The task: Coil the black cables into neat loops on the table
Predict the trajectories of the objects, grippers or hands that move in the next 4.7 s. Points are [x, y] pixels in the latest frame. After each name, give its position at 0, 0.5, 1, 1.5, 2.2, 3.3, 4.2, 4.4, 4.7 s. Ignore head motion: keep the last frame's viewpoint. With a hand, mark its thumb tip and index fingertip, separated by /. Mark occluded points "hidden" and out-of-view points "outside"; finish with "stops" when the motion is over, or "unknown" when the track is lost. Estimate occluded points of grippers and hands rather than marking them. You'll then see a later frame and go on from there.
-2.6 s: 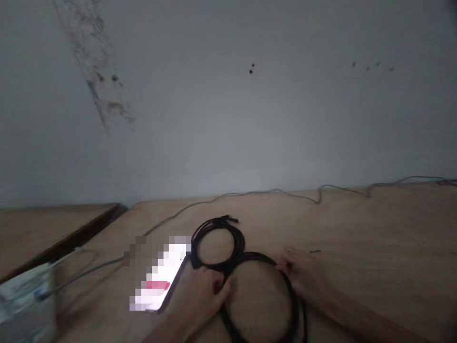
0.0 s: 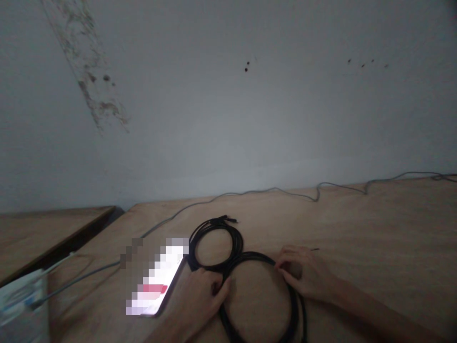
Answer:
right hand: [284, 272]/[277, 273] [284, 266]/[276, 273] [278, 268]/[276, 272] [278, 264]/[275, 269] [279, 267]/[279, 271] [279, 273]/[277, 272] [279, 271]/[276, 271] stops

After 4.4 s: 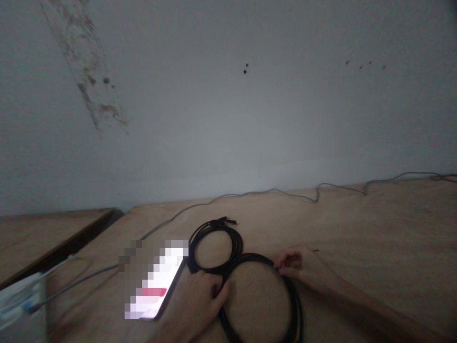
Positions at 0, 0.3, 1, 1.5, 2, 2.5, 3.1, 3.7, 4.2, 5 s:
black coiled cable: [259, 300] [259, 301] [260, 300] [260, 299] [261, 299] [260, 298] [261, 299] [260, 299] [260, 300] [262, 313]
right hand: [278, 272]/[278, 269] [282, 272]/[275, 269] [291, 271]/[280, 279] [286, 268]/[276, 269] [289, 268]/[275, 273] [282, 271]/[279, 273] [285, 273]/[290, 275] [283, 265]/[285, 271] [287, 269]/[269, 261] [277, 277]/[273, 272]

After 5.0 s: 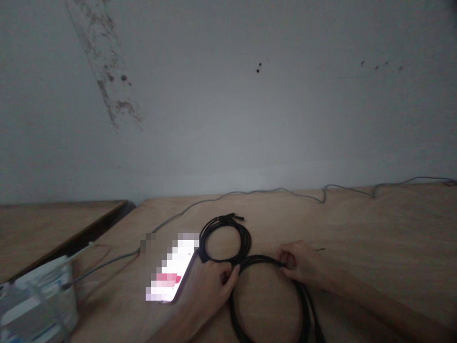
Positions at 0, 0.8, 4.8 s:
black coiled cable: [270, 303] [263, 306] [281, 289]
left hand: [237, 267]/[226, 287] [238, 275]/[233, 271] [237, 262]/[230, 279]
right hand: [284, 272]/[280, 267] [275, 275]/[276, 271] [293, 251]/[288, 243]

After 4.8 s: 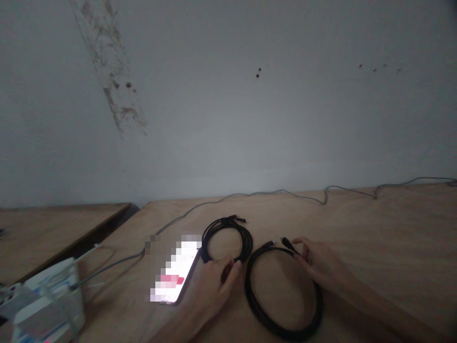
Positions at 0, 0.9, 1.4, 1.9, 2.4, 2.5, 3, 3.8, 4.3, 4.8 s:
black coiled cable: [283, 291] [281, 269] [283, 260] [280, 243] [278, 239] stops
thick black coiled cable: [227, 244] [227, 245] [228, 245] [234, 257] [242, 275] [243, 276] [242, 276] [245, 296] [260, 314] [263, 311]
left hand: [239, 263]/[233, 280] [231, 265]/[235, 262] [231, 261]/[236, 259] [242, 283]/[250, 275] [236, 272]/[241, 272] [229, 258]/[232, 250] [223, 256]/[222, 242] [223, 262]/[224, 248] [234, 274]/[234, 265] [239, 272]/[242, 269]
right hand: [294, 253]/[290, 245] [300, 309]/[287, 300] [302, 286]/[294, 282] [291, 263]/[283, 264] [290, 262]/[285, 262] [288, 261]/[291, 263] [287, 270]/[294, 278] [295, 254]/[295, 263] [292, 269]/[295, 275] [284, 291]/[301, 300]

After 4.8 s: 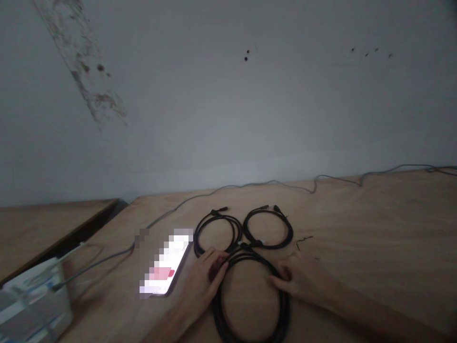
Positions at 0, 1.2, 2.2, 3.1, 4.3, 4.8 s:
thick black coiled cable: [251, 297] hidden [261, 300] [260, 300] [262, 297] [262, 293]

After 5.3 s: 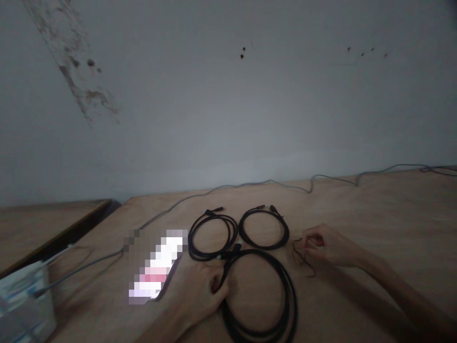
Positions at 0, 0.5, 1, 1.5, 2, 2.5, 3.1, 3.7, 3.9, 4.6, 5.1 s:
thin black twist tie: [303, 260] [301, 256] [285, 249] [281, 251] [281, 259] [281, 250] [276, 264] [273, 263] [272, 256] [268, 264] [268, 263]
left hand: [229, 278]/[216, 293] [223, 262]/[221, 267] [228, 269]/[231, 259] [230, 269]/[229, 260] [227, 273]/[227, 268] [229, 270]/[229, 267] [229, 268]/[230, 266] stops

